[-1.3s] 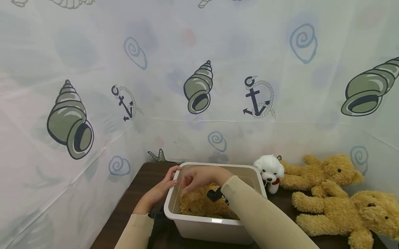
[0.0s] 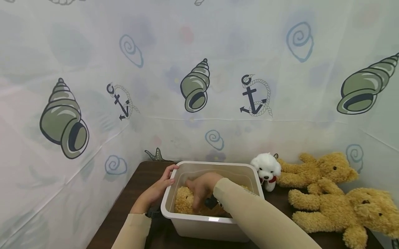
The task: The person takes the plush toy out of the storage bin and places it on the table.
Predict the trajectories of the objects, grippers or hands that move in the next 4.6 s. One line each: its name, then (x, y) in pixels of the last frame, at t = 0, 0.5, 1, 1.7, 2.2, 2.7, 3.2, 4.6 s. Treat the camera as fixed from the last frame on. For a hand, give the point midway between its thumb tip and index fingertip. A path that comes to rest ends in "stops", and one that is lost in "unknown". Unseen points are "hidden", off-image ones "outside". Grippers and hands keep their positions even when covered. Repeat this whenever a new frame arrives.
golden-brown teddy bear: (204, 202) (204, 203) (203, 202) (199, 191) (196, 176) (223, 151) (275, 153) hidden
right hand: (183, 199) (179, 201) (180, 199) (186, 177) (192, 155) (232, 142) (298, 141) unknown

